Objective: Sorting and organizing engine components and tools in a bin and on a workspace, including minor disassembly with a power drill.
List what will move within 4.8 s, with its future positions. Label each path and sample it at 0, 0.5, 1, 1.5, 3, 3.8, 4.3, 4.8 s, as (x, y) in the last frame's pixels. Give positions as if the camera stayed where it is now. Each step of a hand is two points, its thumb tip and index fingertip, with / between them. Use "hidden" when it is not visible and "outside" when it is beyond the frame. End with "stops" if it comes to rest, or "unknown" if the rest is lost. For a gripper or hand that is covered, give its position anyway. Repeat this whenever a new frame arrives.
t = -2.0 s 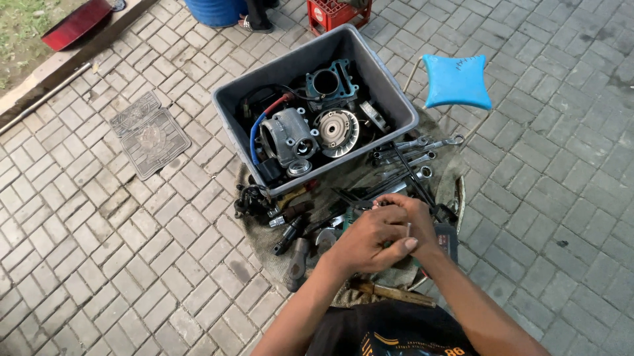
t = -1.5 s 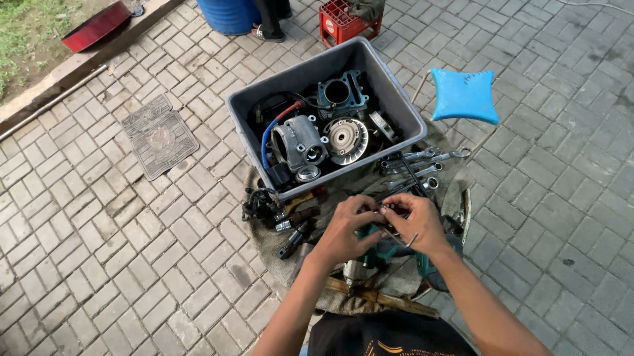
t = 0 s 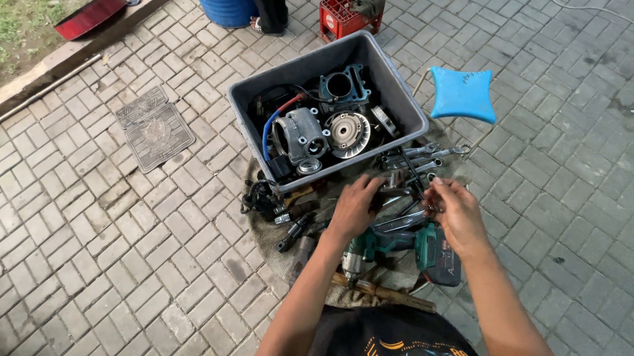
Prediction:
green cordless impact driver: (396, 245) (396, 245) (403, 241) (409, 242) (403, 243) (398, 244) (404, 254) (411, 264)
small hex key set in black holder: (386, 190) (372, 165) (371, 176) stops
left hand: (378, 207)/(383, 183) (368, 181)/(373, 180) (406, 210)/(405, 203) (403, 202)/(411, 206) (304, 227)/(305, 210) (289, 243)/(288, 221) (309, 235)/(308, 216) (387, 207)/(388, 197)
right hand: (437, 181)/(433, 186) (487, 224)/(490, 226) (419, 259)/(450, 231) (427, 262)/(456, 233) (439, 263)/(451, 237) (431, 262)/(447, 236) (423, 274)/(456, 250) (432, 288)/(469, 260)

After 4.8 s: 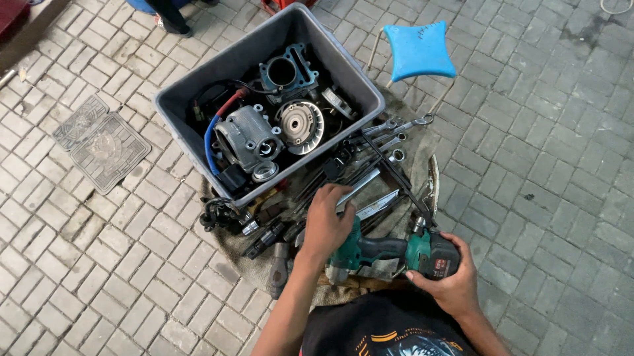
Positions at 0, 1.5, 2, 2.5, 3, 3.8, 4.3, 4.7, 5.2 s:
green cordless impact driver: (387, 250) (365, 230) (404, 242) (400, 237) (398, 236) (397, 237) (390, 229) (363, 218) (362, 220)
bunch of black T-handle socket wrenches: (342, 186) (342, 186) (342, 186) (342, 186) (342, 186) (343, 180) (353, 159) (356, 159) (365, 173)
large silver combination wrench: (376, 206) (376, 206) (376, 206) (376, 206) (360, 192) stops
left hand: (352, 202)/(352, 191) (296, 201)/(282, 180) (339, 257)/(330, 228) (324, 220)/(326, 215) (337, 219)/(329, 211) (327, 203)/(330, 206) (336, 181)/(333, 170) (337, 170)/(342, 162) (349, 182)/(354, 176)
right hand: (411, 273)/(442, 237) (393, 243)/(410, 209) (434, 262)/(460, 226) (432, 254)/(451, 214) (429, 251)/(446, 211) (432, 252)/(446, 208) (424, 237)/(431, 195) (386, 217)/(398, 177) (412, 132)/(396, 141)

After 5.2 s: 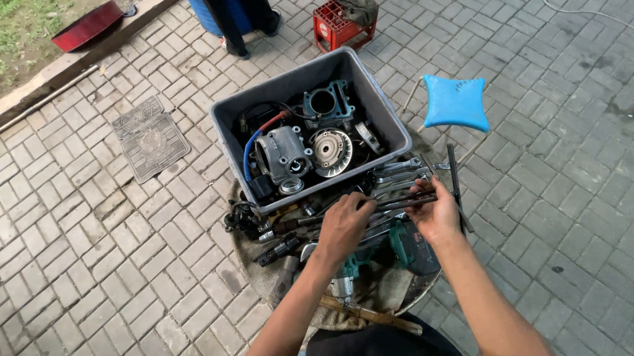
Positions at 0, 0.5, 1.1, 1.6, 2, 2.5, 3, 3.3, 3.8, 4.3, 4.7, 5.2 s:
green cordless impact driver: (376, 252) (376, 252) (376, 252) (376, 252) (376, 252) (384, 251) (388, 256) (388, 255) (389, 258) (389, 258) (389, 258) (395, 256)
wooden-handled hammer: (349, 309) (349, 309) (349, 309) (349, 309) (349, 309) (349, 309) (349, 309) (349, 309) (349, 312) (354, 234) (358, 213) (357, 224)
bunch of black T-handle socket wrenches: (384, 207) (365, 195) (366, 199) (358, 199) (356, 208) stops
silver adjustable wrench: (364, 222) (364, 222) (364, 222) (364, 222) (364, 222) (364, 222) (353, 232) (350, 237) stops
left hand: (368, 211)/(373, 207) (353, 212)/(351, 203) (343, 209)/(342, 201) (338, 211)/(341, 205) (311, 233)/(308, 224) (330, 277)/(319, 244) (329, 249)/(316, 240) (322, 264)/(313, 252) (325, 318)/(324, 305) (337, 252)/(340, 235) (346, 227)/(345, 214) (331, 281)/(333, 229)
right hand: (435, 177)/(419, 182) (405, 174)/(395, 196) (412, 183)/(417, 185) (414, 183)/(418, 175) (417, 215)/(435, 207) (411, 260)/(430, 219) (417, 260)/(436, 224) (415, 256)/(441, 224) (391, 340)/(407, 346) (417, 228)/(418, 214) (401, 224)/(425, 191) (392, 267)/(374, 256)

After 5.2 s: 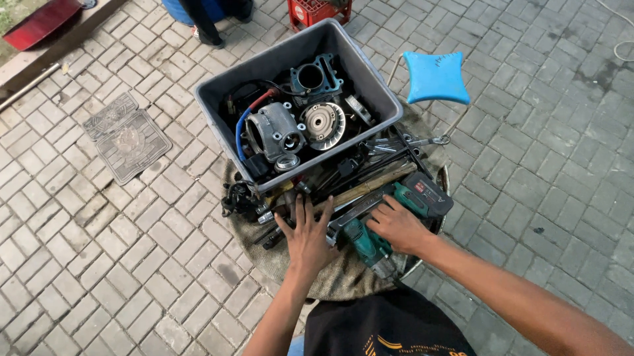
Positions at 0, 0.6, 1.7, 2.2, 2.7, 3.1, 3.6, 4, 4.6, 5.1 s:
green cordless impact driver: (393, 221) (388, 221) (377, 225) stops
left hand: (333, 250)/(332, 199) (321, 242)/(325, 198) (308, 226)/(295, 212) (311, 226)/(301, 221) (310, 226)/(299, 221) (310, 227)/(298, 222) (285, 245)/(265, 212) (275, 240)/(268, 216) (283, 238)/(268, 227) (283, 240)/(268, 224)
right hand: (390, 234)/(372, 224) (383, 232)/(367, 211) (370, 187)/(361, 173) (326, 187)/(324, 180) (313, 181)/(324, 181) (327, 178)/(329, 167) (354, 232)/(361, 216) (331, 254)/(347, 209) outside/(285, 329) unknown

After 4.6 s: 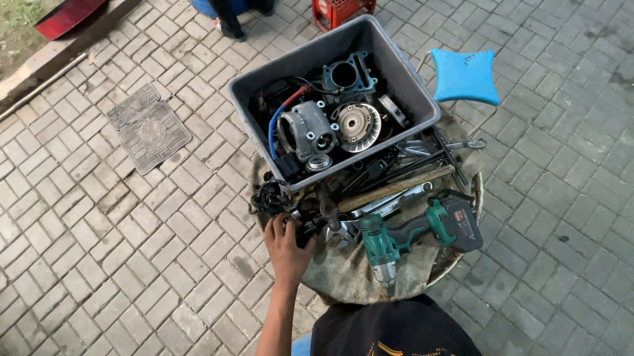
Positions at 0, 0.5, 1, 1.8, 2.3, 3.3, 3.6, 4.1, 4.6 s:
large silver combination wrench: (401, 198) (401, 198) (401, 198) (401, 198) (401, 198) (393, 176) (394, 176) (395, 178) hidden
left hand: (312, 239)/(298, 227) (310, 240)/(297, 224) (317, 236)/(299, 219) (402, 229)/(375, 191) (380, 202)/(381, 181) (374, 214)/(381, 180) (371, 213)/(379, 178) (372, 214)/(380, 189) (356, 253)/(353, 198)

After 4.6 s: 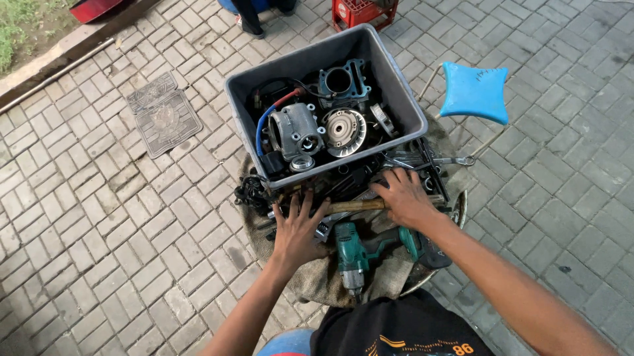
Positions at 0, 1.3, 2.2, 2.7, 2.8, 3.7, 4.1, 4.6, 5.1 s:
wooden-handled hammer: (365, 205) (365, 195) (373, 191) stops
left hand: (325, 256)/(328, 202) (325, 235)/(319, 194) (363, 270)/(328, 240) (294, 238)/(279, 224) (294, 238)/(278, 224) (245, 200)/(233, 186) (230, 208)/(222, 192) (243, 142)/(252, 127) (204, 164)/(203, 157)
right hand: (392, 212)/(377, 187) (406, 198)/(412, 170) (402, 253)/(426, 216) stops

